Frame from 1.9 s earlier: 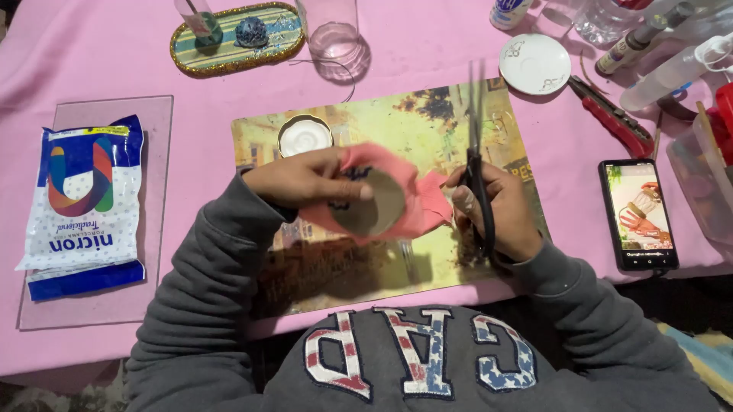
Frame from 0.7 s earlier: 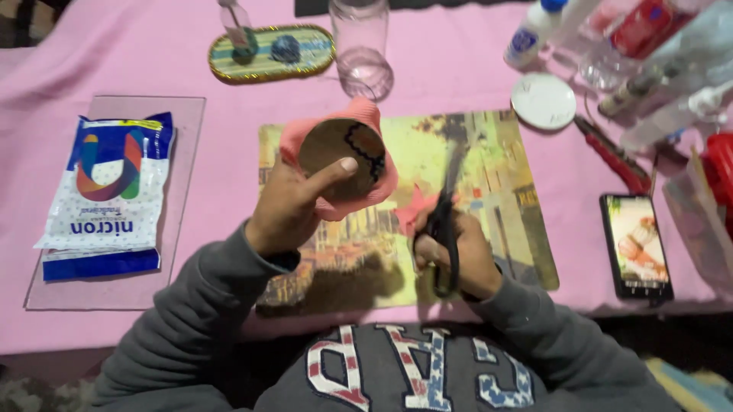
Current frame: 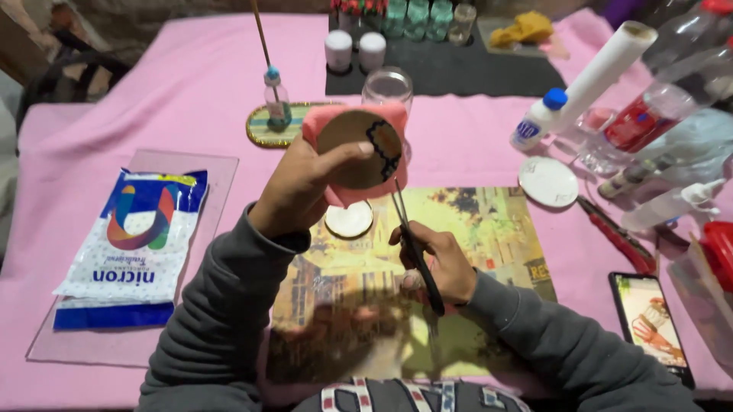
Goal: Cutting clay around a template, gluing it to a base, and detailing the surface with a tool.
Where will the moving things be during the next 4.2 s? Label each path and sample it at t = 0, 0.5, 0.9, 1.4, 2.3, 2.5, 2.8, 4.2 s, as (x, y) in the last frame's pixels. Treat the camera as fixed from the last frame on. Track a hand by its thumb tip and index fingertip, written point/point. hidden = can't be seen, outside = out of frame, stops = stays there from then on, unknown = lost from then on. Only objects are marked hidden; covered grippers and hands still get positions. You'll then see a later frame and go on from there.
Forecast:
cardboard disc with pink textured sheet: (359, 150) (352, 133) (354, 136) (355, 141) (358, 143) (357, 142) (341, 133) (336, 156)
black-handled scissors: (407, 232) (401, 207) (397, 201) (395, 206) (395, 205) (396, 205) (392, 218) (384, 218)
left hand: (369, 149)/(379, 120) (366, 127)/(371, 103) (360, 128)/(369, 107) (363, 135)/(385, 108) (353, 135)/(377, 110) (351, 135)/(374, 105) (330, 125)/(345, 97) (328, 145)/(335, 143)
right hand: (403, 281)/(391, 243) (400, 263)/(387, 224) (398, 255)/(392, 227) (398, 259)/(389, 234) (402, 259)/(388, 234) (392, 255)/(391, 234) (404, 271)/(377, 240) (394, 275)/(384, 242)

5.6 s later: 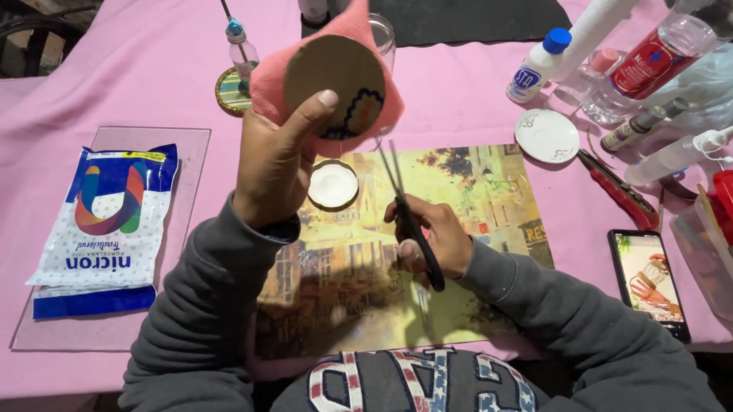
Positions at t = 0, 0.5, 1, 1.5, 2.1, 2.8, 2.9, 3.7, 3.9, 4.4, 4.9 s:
cardboard disc with pink textured sheet: (332, 88) (370, 114) (371, 113) (370, 111) (358, 104) (359, 116) (364, 119) (368, 128) (379, 130) (348, 113) (361, 114)
left hand: (326, 95)/(320, 52) (367, 117)/(367, 78) (366, 122)/(367, 80) (365, 117)/(366, 76) (352, 111)/(356, 73) (351, 112)/(361, 81) (355, 115)/(367, 86) (362, 121)/(377, 100) (382, 146)/(378, 90) (353, 121)/(350, 81) (365, 121)/(366, 92)

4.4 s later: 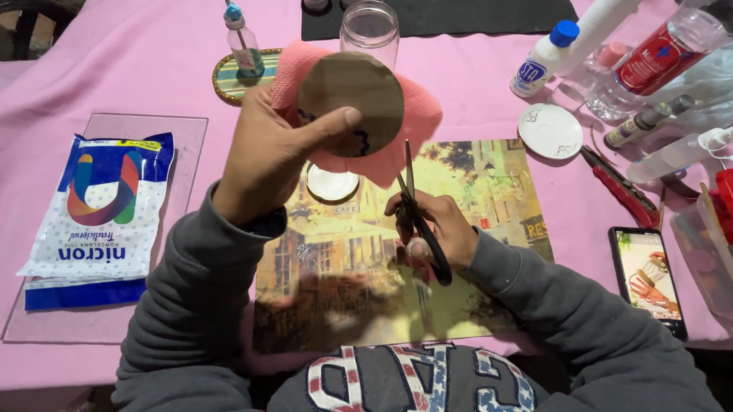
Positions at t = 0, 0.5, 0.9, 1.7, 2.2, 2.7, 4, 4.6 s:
cardboard disc with pink textured sheet: (352, 106) (364, 108) (364, 109) (361, 103) (371, 111) (380, 119) (376, 119) (370, 110)
left hand: (357, 115)/(353, 74) (368, 115)/(369, 86) (371, 115)/(370, 82) (363, 108)/(365, 81) (373, 116)/(376, 91) (384, 126)/(386, 99) (381, 128)/(378, 86) (370, 124)/(353, 91)
right hand: (412, 247)/(388, 211) (408, 248)/(393, 217) (403, 246)/(392, 218) (407, 247)/(397, 217) (409, 244)/(399, 216) (400, 234)/(401, 214) (409, 237)/(391, 212) (410, 252)/(389, 218)

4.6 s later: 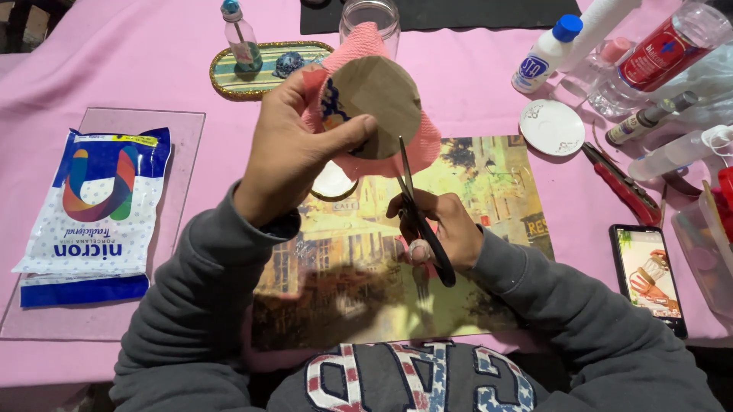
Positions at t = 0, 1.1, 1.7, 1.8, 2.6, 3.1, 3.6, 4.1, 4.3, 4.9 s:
cardboard disc with pink textured sheet: (371, 106) (378, 108) (356, 93) (359, 96) (365, 104) (369, 107) (366, 106) (360, 92) (360, 93) (370, 101)
left hand: (371, 121)/(353, 87) (379, 120)/(357, 99) (358, 107)/(344, 54) (361, 110)/(350, 58) (369, 113)/(359, 60) (374, 117)/(364, 65) (379, 135)/(358, 62) (361, 110)/(358, 62) (361, 107)/(358, 64) (369, 114)/(369, 76)
right hand: (410, 250)/(390, 216) (399, 234)/(402, 212) (414, 240)/(388, 211) (417, 245)/(389, 211) (408, 251)/(397, 219) (398, 240)/(399, 218) (405, 241)/(392, 216) (409, 256)/(383, 217) (403, 263)/(384, 218) (401, 251)/(393, 216)

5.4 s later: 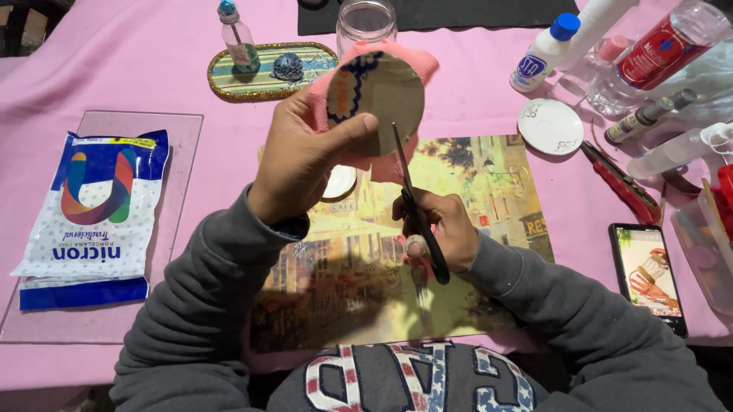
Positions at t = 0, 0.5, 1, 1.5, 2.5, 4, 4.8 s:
cardboard disc with pink textured sheet: (374, 105) (375, 107) (348, 85) (369, 101) (372, 105) (388, 119) (366, 103)
black-handled scissors: (408, 189) (406, 187) (402, 201) (407, 207) (408, 191) (408, 188) (404, 196)
left hand: (373, 120)/(373, 72) (373, 122)/(372, 79) (347, 106)/(341, 52) (357, 111)/(353, 78) (364, 114)/(357, 85) (387, 150)/(376, 89) (357, 108)/(347, 62)
right hand: (408, 248)/(395, 217) (403, 247)/(396, 216) (404, 249)/(385, 218) (412, 269)/(385, 218) (405, 248)/(395, 218) (406, 246)/(393, 218) (396, 247)/(387, 217)

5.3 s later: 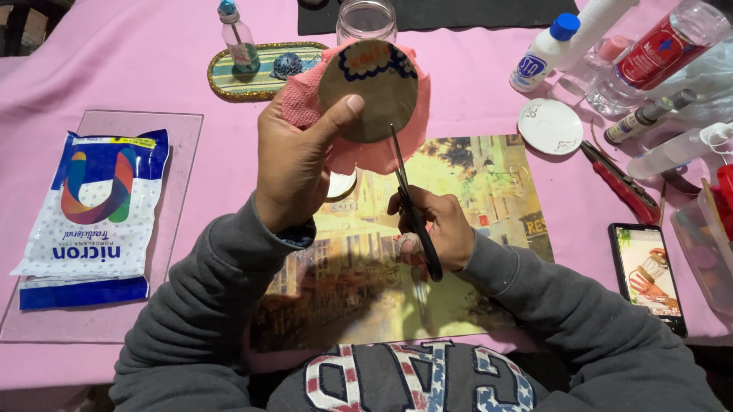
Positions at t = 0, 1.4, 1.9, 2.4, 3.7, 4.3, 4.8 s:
cardboard disc with pink textured sheet: (366, 95) (382, 111) (366, 97) (365, 102) (367, 114) (372, 119) (368, 112)
black-handled scissors: (403, 187) (410, 185) (411, 191) (409, 200) (400, 191) (402, 191) (398, 202)
left hand: (357, 102)/(344, 49) (372, 117)/(363, 73) (356, 105)/(346, 54) (353, 101)/(347, 57) (362, 111)/(356, 70) (366, 116)/(361, 78) (362, 109)/(357, 68)

